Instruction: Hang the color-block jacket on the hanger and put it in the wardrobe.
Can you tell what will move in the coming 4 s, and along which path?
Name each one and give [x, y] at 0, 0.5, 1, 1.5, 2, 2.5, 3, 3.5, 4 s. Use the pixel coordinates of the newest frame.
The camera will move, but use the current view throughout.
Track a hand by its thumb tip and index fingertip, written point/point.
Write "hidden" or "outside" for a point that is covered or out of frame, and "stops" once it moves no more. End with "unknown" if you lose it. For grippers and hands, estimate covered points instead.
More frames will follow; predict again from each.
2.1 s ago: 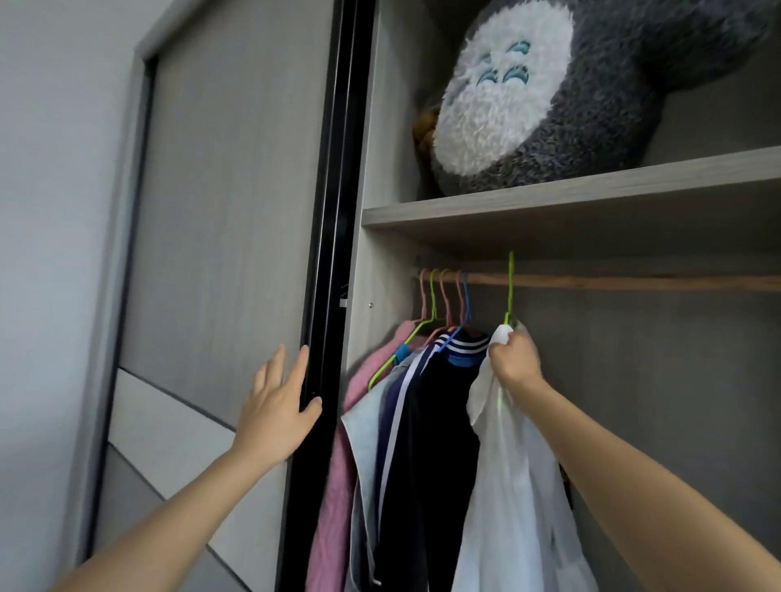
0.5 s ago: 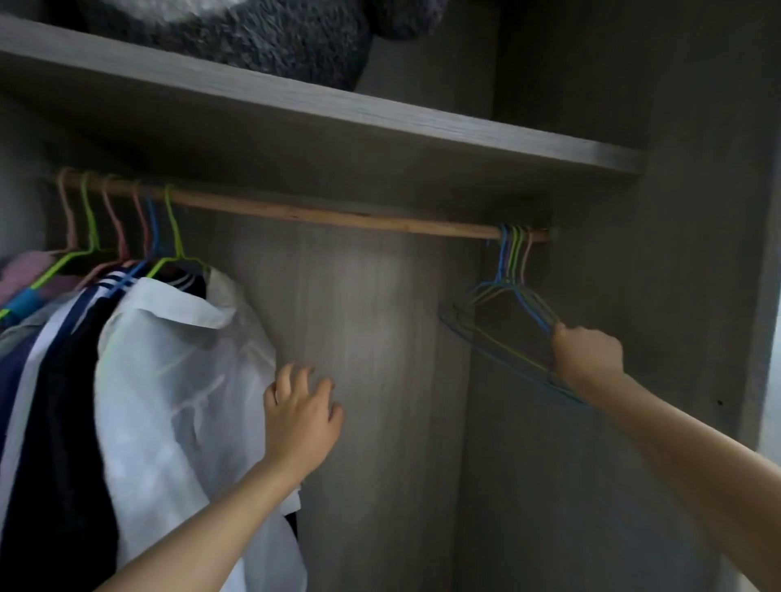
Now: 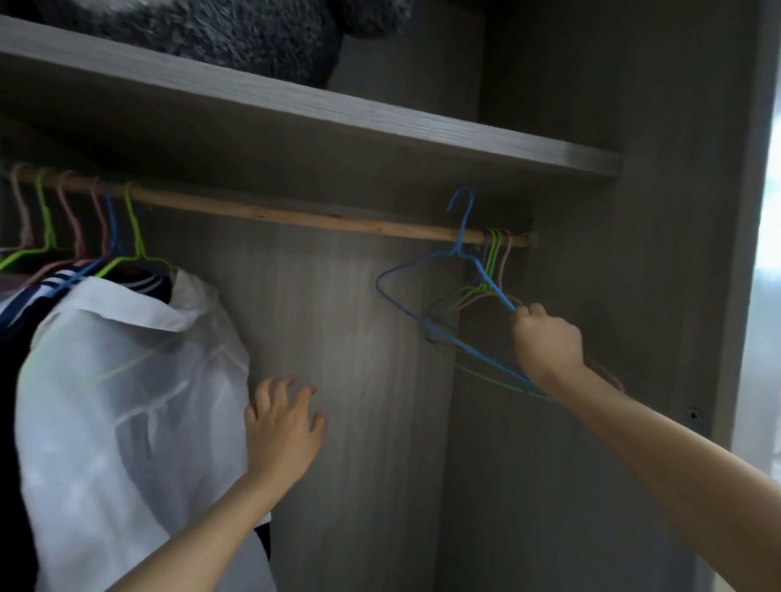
blue hanger: [461, 275] [414, 358] [609, 586] outside hidden hidden hidden hidden hidden
left hand: [313, 420]/[304, 395] [329, 462]/[323, 373] outside/[439, 536] outside unknown
right hand: [530, 321]/[525, 312] [568, 404]/[576, 417] outside unknown

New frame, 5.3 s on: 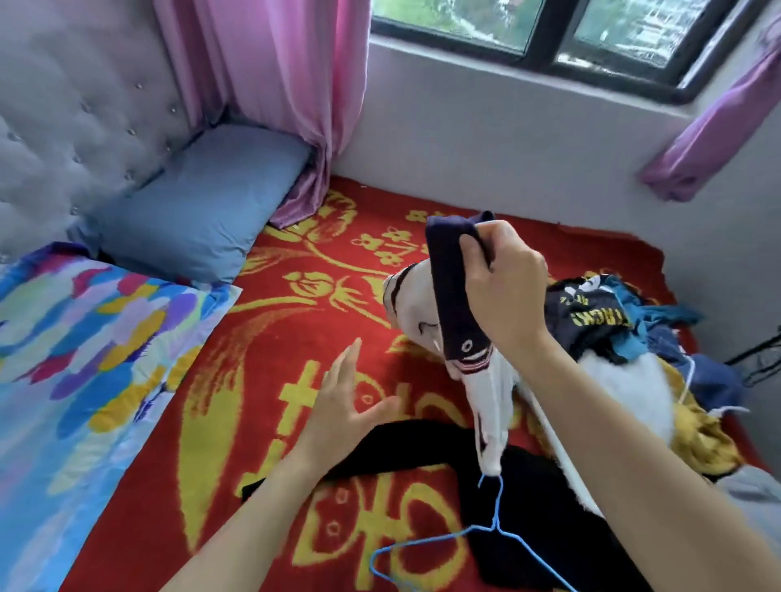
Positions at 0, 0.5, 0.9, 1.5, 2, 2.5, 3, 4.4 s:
blue hanger: [491, 539] [491, 539] [491, 539] [491, 539] [491, 539] [491, 539] [491, 539] [484, 558]
white and navy color-block jacket: [458, 330] [285, 462] [254, 440] [157, 394] [193, 499] [189, 497] [249, 476] [301, 472]
left hand: [404, 393]/[367, 330] [207, 361]/[203, 341] [90, 351]/[56, 278] outside [103, 527]/[82, 509] [136, 570]/[139, 574] [177, 489]/[183, 493] [280, 486]/[283, 494]
right hand: [472, 230]/[468, 234] [219, 297]/[234, 312] [291, 355]/[322, 320] [215, 251]/[201, 199] [267, 427]/[259, 432] [308, 414]/[298, 420] [422, 489]/[412, 492] [492, 530]/[494, 545]

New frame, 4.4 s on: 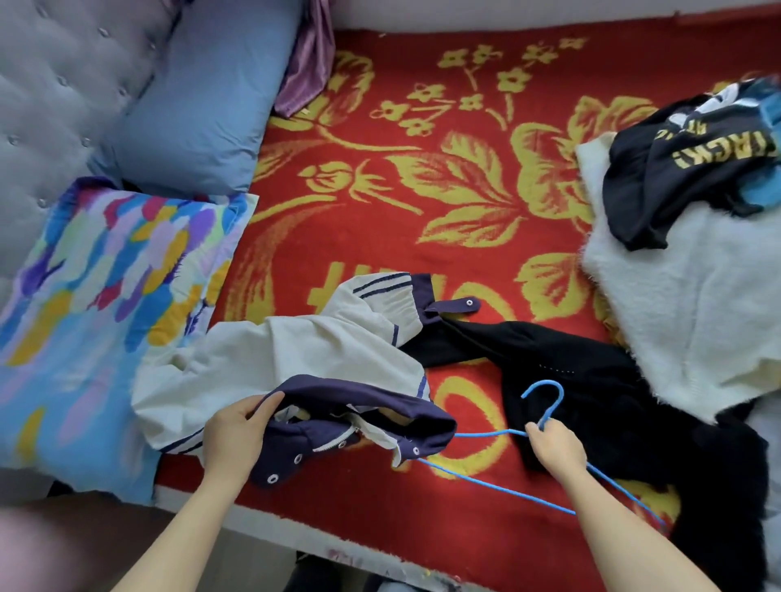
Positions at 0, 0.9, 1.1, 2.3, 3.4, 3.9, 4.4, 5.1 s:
blue hanger: [531, 446] [224, 450] [48, 444] [158, 364] outside outside hidden hidden
white and navy color-block jacket: [305, 378] [145, 483] outside outside outside outside outside outside
left hand: [276, 394]/[282, 401] [113, 366]/[128, 360] [36, 362]/[41, 351] outside outside outside outside outside
right hand: [532, 425]/[536, 438] [271, 354]/[290, 390] [177, 333]/[194, 363] [329, 214]/[294, 263] [66, 188]/[42, 261] [61, 177]/outside [347, 74]/[283, 90] unknown

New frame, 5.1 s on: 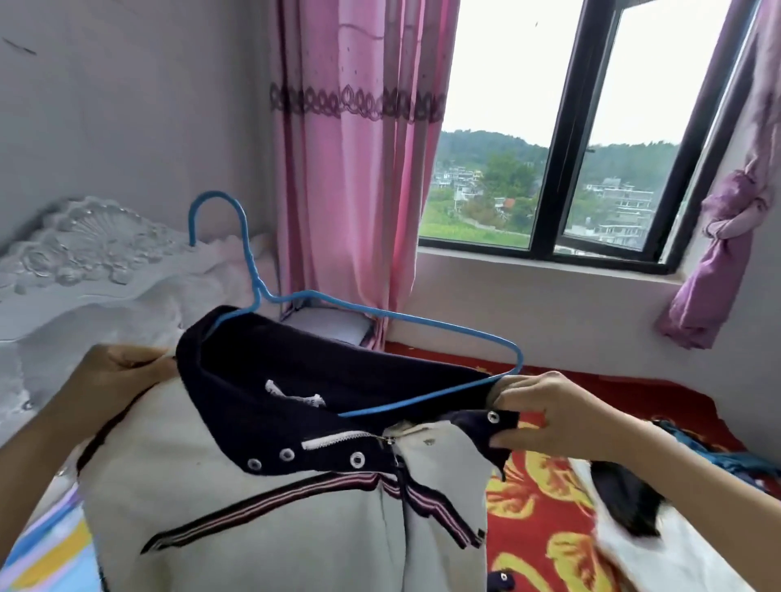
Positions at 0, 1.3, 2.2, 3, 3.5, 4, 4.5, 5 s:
blue hanger: [275, 308] [288, 355] [355, 355] [270, 399] outside hidden hidden hidden
white and navy color-block jacket: [305, 482] [341, 505] [348, 520] [297, 576] outside hidden hidden hidden
left hand: [174, 364]/[182, 356] [231, 354]/[217, 391] [246, 370]/[263, 387] [137, 501]/[165, 445] unknown
right hand: [478, 438]/[493, 428] [502, 361]/[506, 388] [417, 362]/[432, 372] [347, 404]/[371, 403] outside/[61, 552] unknown

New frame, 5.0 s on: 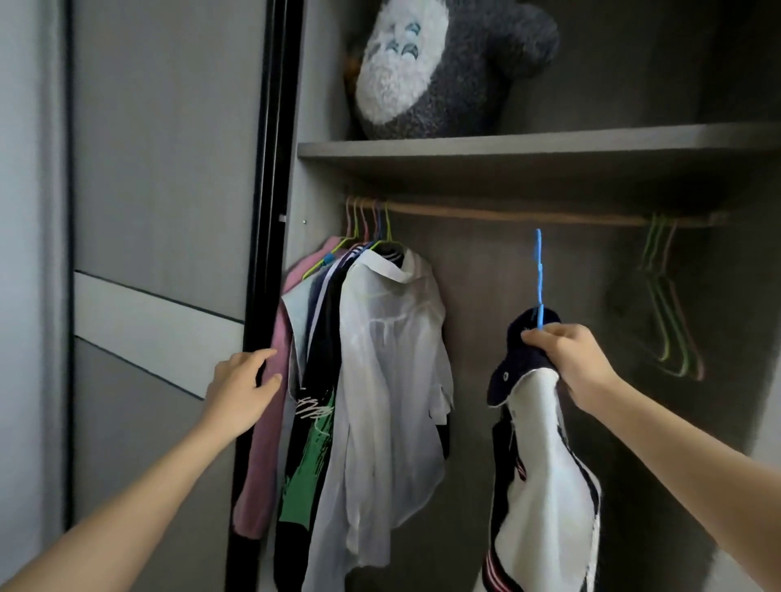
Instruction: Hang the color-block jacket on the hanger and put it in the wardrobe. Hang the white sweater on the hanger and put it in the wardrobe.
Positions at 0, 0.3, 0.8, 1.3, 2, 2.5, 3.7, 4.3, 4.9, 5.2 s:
blue hanger: [539, 311] [519, 262] [433, 229] [388, 242] [387, 240] [387, 240] [387, 240] hidden hidden hidden
white and navy color-block jacket: [541, 470] [495, 363] [421, 319] [375, 320] [364, 320] [364, 320] [364, 320] [364, 320] hidden hidden
purple hanger: hidden hidden hidden hidden hidden [606, 269] [484, 343] outside hidden hidden
left hand: [275, 374]/[271, 350] [289, 299]/[281, 276] [291, 292]/[273, 256] [285, 288]/[275, 269] [415, 328]/[414, 325] [459, 343]/[460, 344] [425, 399]/[416, 346] outside unknown
right hand: [518, 335]/[518, 339] [496, 277]/[502, 284] [422, 242]/[424, 248] [370, 258]/[370, 266] [562, 292]/[578, 288] [659, 330]/[682, 317] [588, 377]/[583, 390] outside unknown

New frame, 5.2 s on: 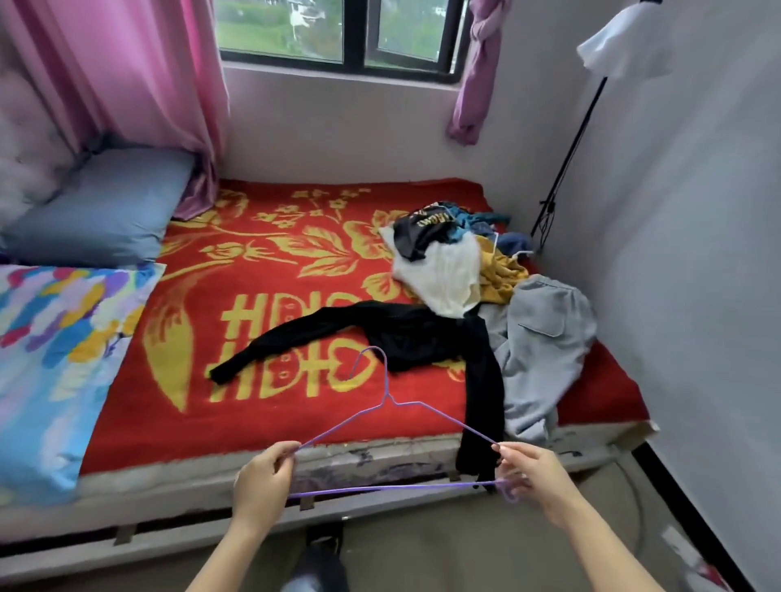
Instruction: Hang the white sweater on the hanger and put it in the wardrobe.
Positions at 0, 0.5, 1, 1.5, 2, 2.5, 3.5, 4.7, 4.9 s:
purple hanger: [388, 421] [394, 341] [392, 368] [395, 375] [387, 380] stops
fuzzy white sweater: [439, 275] [439, 275] [439, 275] [446, 271] [445, 283] [447, 268] [300, 213] [245, 322] [241, 358]
left hand: [288, 459]/[302, 451] [330, 335]/[338, 332] [366, 338]/[357, 329] [388, 315]/[380, 312] [391, 320]/[383, 319] [402, 313]/[397, 315] [231, 135]/[216, 140] [180, 289]/[166, 307] [218, 341]/[214, 354]
right hand: [499, 452]/[491, 451] [471, 317]/[465, 316] [480, 324]/[482, 325] [472, 286]/[479, 289] [465, 287]/[475, 290] [482, 277]/[484, 273] [357, 51]/[360, 53] [289, 235]/[292, 253] [332, 317]/[334, 316]

